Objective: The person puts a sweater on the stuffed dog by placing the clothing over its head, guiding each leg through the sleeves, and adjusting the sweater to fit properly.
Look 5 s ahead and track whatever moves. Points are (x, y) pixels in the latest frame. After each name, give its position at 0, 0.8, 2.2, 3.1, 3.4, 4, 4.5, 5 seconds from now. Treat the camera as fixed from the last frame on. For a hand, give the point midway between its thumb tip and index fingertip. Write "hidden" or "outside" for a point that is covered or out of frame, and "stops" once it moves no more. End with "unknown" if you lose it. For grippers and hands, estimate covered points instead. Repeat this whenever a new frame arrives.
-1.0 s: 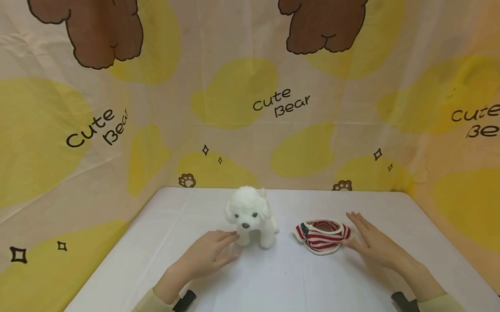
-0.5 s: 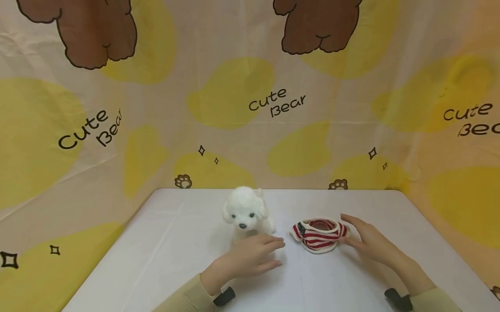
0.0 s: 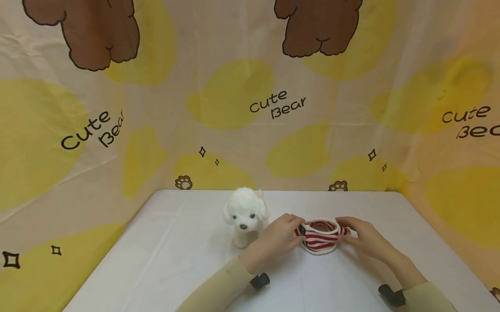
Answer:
red and white striped sweater: (320, 236) (320, 237) (272, 190) (243, 194) (243, 195) (242, 199) stops
left hand: (302, 230) (299, 230) (248, 177) (219, 183) (219, 185) (221, 190) (215, 190) (217, 209)
right hand: (336, 230) (335, 233) (290, 185) (258, 186) (257, 186) (255, 192) (262, 190) (260, 209)

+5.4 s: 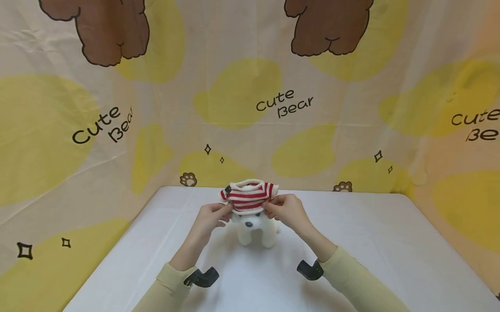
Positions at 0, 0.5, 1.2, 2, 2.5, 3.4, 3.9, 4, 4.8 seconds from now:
red and white striped sweater: (249, 197) (252, 203) (254, 204) (255, 211) (256, 211) (256, 211) (256, 212) stops
left hand: (230, 209) (232, 213) (239, 218) (234, 227) (232, 226) (233, 199) (245, 199) stops
right hand: (263, 208) (267, 216) (269, 218) (272, 222) (274, 224) (274, 195) (258, 200) (259, 199) (263, 197)

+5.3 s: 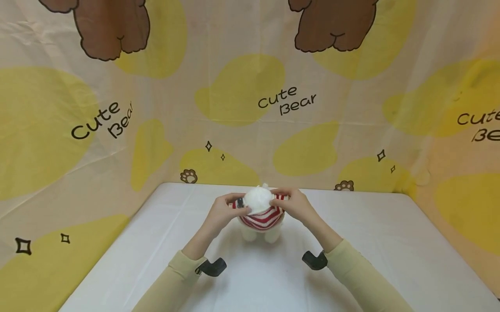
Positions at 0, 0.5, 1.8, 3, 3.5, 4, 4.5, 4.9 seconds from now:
left hand: (245, 202) (245, 204) (253, 200) (256, 202) (255, 200) (255, 201) stops
right hand: (268, 198) (272, 200) (272, 200) (285, 220) (271, 225) (270, 221) (270, 227) (272, 227)

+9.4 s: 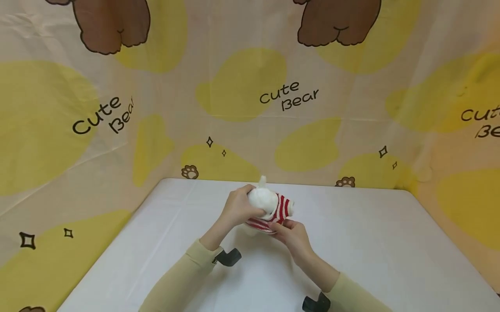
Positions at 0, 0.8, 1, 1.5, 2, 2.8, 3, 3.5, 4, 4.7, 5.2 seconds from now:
red and white striped sweater: (273, 219) (273, 222) (274, 223) (277, 221) (276, 221) (277, 224) (278, 223) (275, 228) (273, 229) (269, 225) (269, 225)
left hand: (258, 203) (257, 200) (256, 202) (258, 202) (260, 200) (260, 202) (261, 201) (263, 202) (263, 200) (257, 191) (245, 205)
right hand: (267, 224) (267, 228) (268, 230) (268, 229) (286, 201) (285, 213) (288, 214) (288, 222) (284, 215) (269, 196) (269, 194)

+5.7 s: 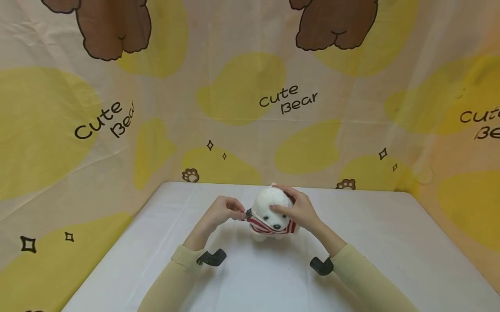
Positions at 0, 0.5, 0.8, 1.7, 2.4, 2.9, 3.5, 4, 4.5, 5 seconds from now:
red and white striped sweater: (270, 228) (272, 229) (272, 227) (273, 226) (273, 226) (276, 227) (285, 227) (294, 223) (288, 219) (284, 215)
white stuffed dog: (273, 214) (272, 215) (272, 213) (271, 213) (271, 213) (275, 214) (283, 214) (288, 215) (282, 213) (279, 213)
left hand: (241, 214) (246, 218) (247, 214) (245, 217) (255, 198) (263, 202) (268, 200) (269, 199) (262, 193) (260, 196)
right hand: (270, 197) (272, 197) (282, 201) (296, 208) (288, 204) (285, 210) (293, 207) (293, 202) (289, 200) (295, 203)

